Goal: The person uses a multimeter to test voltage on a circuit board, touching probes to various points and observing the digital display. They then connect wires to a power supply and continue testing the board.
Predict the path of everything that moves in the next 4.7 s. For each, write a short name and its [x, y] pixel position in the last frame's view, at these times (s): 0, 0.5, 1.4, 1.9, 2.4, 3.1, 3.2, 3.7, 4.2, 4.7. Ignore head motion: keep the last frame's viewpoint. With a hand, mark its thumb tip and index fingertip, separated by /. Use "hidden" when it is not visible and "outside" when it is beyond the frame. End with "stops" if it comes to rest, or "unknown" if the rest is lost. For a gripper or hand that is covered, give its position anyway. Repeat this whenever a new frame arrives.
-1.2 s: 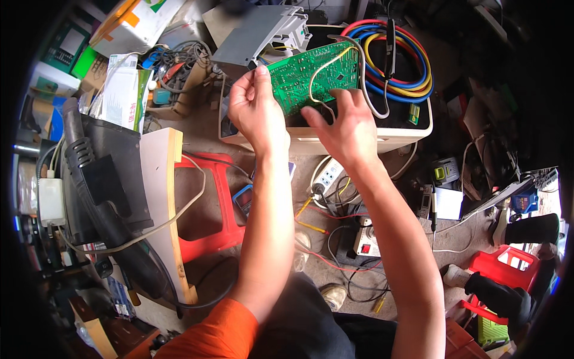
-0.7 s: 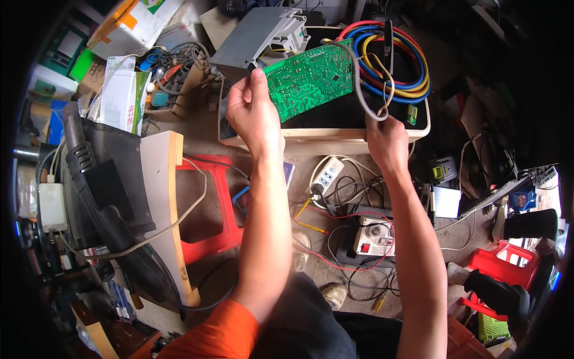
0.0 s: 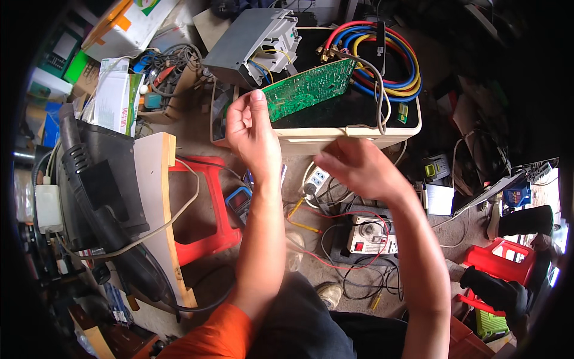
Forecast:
green circuit board: [308, 90] [292, 76] [328, 100] [331, 114] [334, 98] [341, 96] [348, 101] [334, 132] stops
grey power cable: [380, 94] [350, 82] [396, 105] [397, 120] [402, 86] [400, 74] [406, 84] [329, 142] stops
red alligator clip: hidden hidden [263, 101] [263, 101] [263, 101] [263, 101] [263, 101] [263, 101] [270, 99] [281, 102]
thin black wire lead: hidden hidden hidden hidden hidden [285, 129] [290, 134] [303, 132] [272, 113] [281, 115]
left hand: [256, 94]/[258, 93] [240, 72]/[244, 74] [284, 125]/[261, 116] [301, 139]/[285, 130] [292, 129]/[272, 121] [290, 128]/[280, 126] [298, 133]/[292, 130] [301, 137]/[303, 135] [273, 114]/[271, 114] [280, 121]/[275, 115]
right hand: [317, 161]/[330, 156] [335, 100]/[353, 83] [353, 94]/[368, 78] [369, 99]/[378, 88] [376, 73]/[374, 65] [384, 66]/[378, 59] [389, 75]/[381, 71] [347, 166]/[352, 164] [274, 92]/[275, 90] [303, 99]/[291, 94]

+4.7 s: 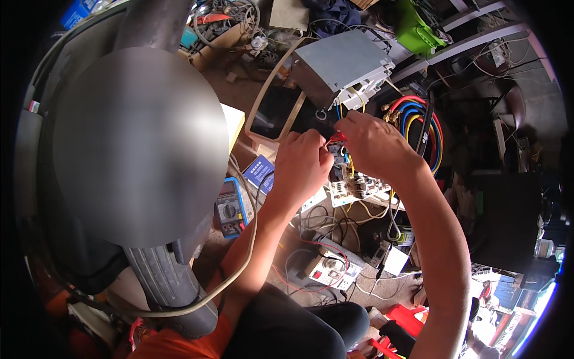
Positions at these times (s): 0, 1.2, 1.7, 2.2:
right hand: [356, 146]/[349, 135] [354, 137]/[348, 134] stops

